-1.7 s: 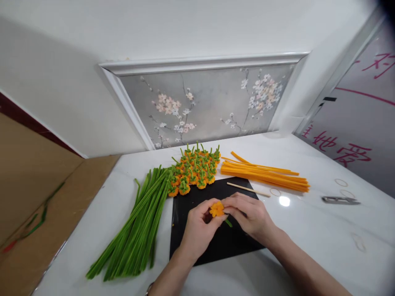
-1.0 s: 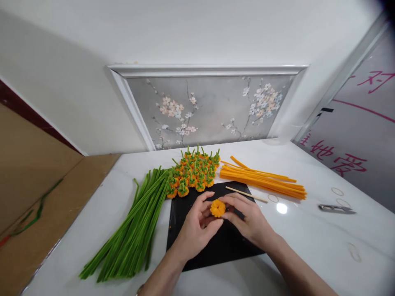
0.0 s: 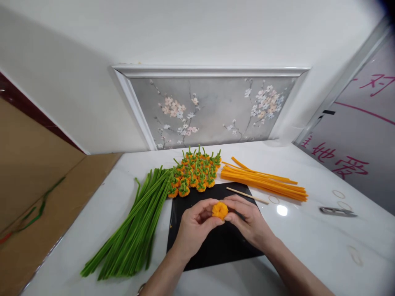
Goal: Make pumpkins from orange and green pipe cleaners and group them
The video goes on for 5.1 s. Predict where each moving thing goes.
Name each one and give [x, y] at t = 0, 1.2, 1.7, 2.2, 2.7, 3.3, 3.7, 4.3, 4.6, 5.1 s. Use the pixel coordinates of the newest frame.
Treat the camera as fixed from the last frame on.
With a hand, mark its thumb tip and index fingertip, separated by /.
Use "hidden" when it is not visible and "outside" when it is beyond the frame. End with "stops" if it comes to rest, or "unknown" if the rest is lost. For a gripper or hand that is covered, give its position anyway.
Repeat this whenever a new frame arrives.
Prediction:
orange pipe-cleaner pumpkin with green stem: [220, 211] [220, 216] [219, 212] [214, 207] [213, 202] [213, 205] [211, 206] [213, 209] [212, 206] [209, 205]
left hand: [222, 220]/[220, 205] [223, 227]/[216, 214] [223, 227]/[219, 205] [218, 215]/[214, 200] [213, 214]/[211, 191] [211, 205]/[214, 197] [208, 202]/[210, 191] [212, 208]/[218, 201] [210, 210]/[218, 198] [205, 210]/[214, 196]
right hand: [226, 214]/[217, 207] [224, 221]/[214, 209] [222, 219]/[214, 208] [222, 216]/[218, 194] [229, 208]/[223, 207] [227, 209]/[222, 209] [223, 213]/[218, 213] [223, 213]/[220, 216] [223, 215]/[220, 220] [218, 220]/[216, 231]

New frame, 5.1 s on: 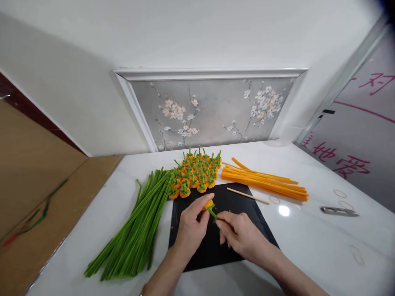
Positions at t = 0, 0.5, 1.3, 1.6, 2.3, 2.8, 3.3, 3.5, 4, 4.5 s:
orange pipe-cleaner pumpkin with green stem: [209, 206] [209, 203] [219, 214] [222, 214] [211, 204] [214, 206] [212, 205] [208, 204] [210, 208] [213, 212]
left hand: [206, 210]/[214, 197] [217, 211]/[220, 207] [220, 215]/[222, 223] [224, 216]/[226, 226] [214, 206]/[214, 217] [216, 208]/[219, 213] [216, 208]/[220, 207] [215, 207]/[218, 205] [216, 213]/[217, 207] [218, 217]/[220, 209]
right hand: [219, 221]/[217, 231] [219, 217]/[216, 225] [222, 221]/[218, 200] [220, 224]/[217, 201] [219, 217]/[219, 192] [222, 211]/[215, 201] [219, 215]/[217, 193] [219, 213]/[217, 200] [218, 217]/[215, 221] [221, 212]/[221, 222]

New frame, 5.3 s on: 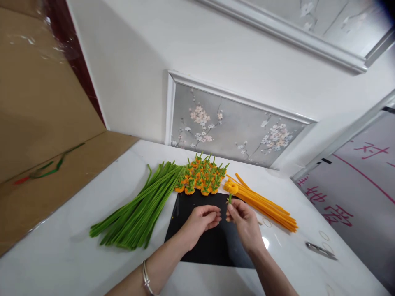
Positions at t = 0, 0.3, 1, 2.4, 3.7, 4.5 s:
orange pipe-cleaner pumpkin with green stem: [231, 188] [204, 195] [197, 191] hidden hidden hidden
left hand: [221, 213]/[222, 210] [221, 215]/[221, 214] [211, 207]/[212, 207] [192, 183]/[189, 181] [193, 182]/[185, 176] [210, 198]/[204, 191]
right hand: [229, 204]/[227, 205] [222, 194]/[215, 193] [202, 189]/[201, 190] [200, 191]/[196, 191] [220, 186]/[215, 185] [228, 175]/[225, 174]

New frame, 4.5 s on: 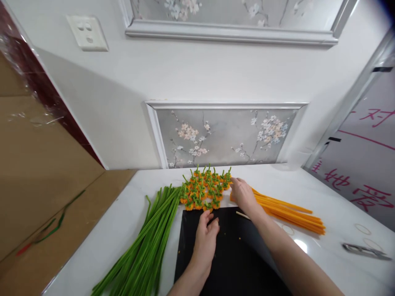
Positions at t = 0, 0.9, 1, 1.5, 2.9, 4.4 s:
left hand: [217, 219]/[210, 211] [218, 219]/[216, 211] [224, 223]/[223, 216] [240, 229]/[240, 228] [238, 234]/[236, 234] [240, 238]/[238, 236]
right hand: [232, 186]/[229, 185] [260, 193]/[252, 189] [264, 202]/[256, 199] [264, 205]/[257, 206] [262, 198]/[257, 195] [263, 197]/[253, 191]

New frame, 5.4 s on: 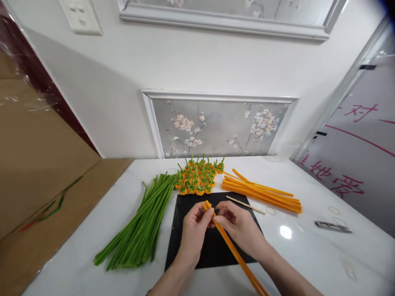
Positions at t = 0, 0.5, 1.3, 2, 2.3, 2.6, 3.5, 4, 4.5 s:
orange pipe cleaner: [235, 253] [197, 258] [200, 260] [198, 259] [198, 257] [198, 257] [195, 260] stops
orange pipe cleaner: [238, 254] [250, 253] [258, 243] [256, 239] [256, 236] [254, 233] [253, 220] [253, 214] [255, 217]
left hand: [214, 209]/[214, 208] [210, 205]/[211, 206] [217, 210]/[218, 215] [212, 206]/[212, 220] [216, 209]/[216, 221] [216, 212]/[217, 219] stops
right hand: [218, 217]/[216, 213] [220, 207]/[216, 209] [217, 213]/[214, 214] [221, 215]/[208, 214] [222, 214]/[211, 216] [221, 213]/[214, 211] [221, 211]/[213, 211] [221, 213]/[214, 215] [224, 213]/[213, 212]

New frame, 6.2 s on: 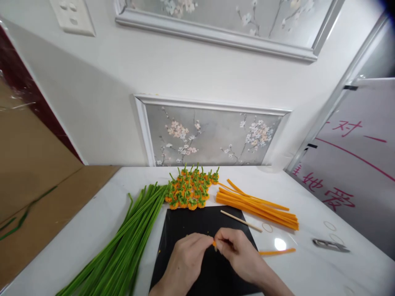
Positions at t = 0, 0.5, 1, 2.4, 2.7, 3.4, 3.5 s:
orange pipe cleaner: [260, 253] [258, 244] [263, 260] [272, 274] [273, 272] [271, 240] [274, 237]
left hand: [205, 243]/[216, 248] [206, 242]/[210, 254] [207, 248]/[214, 251] [213, 243]/[218, 246] [214, 244]/[218, 247] [213, 252]/[215, 249] [214, 265]/[216, 256]
right hand: [220, 242]/[218, 254] [218, 239]/[210, 243] [219, 243]/[218, 256] [223, 246]/[225, 255] [220, 238]/[220, 249] [243, 221]/[247, 233] [247, 221]/[251, 232]

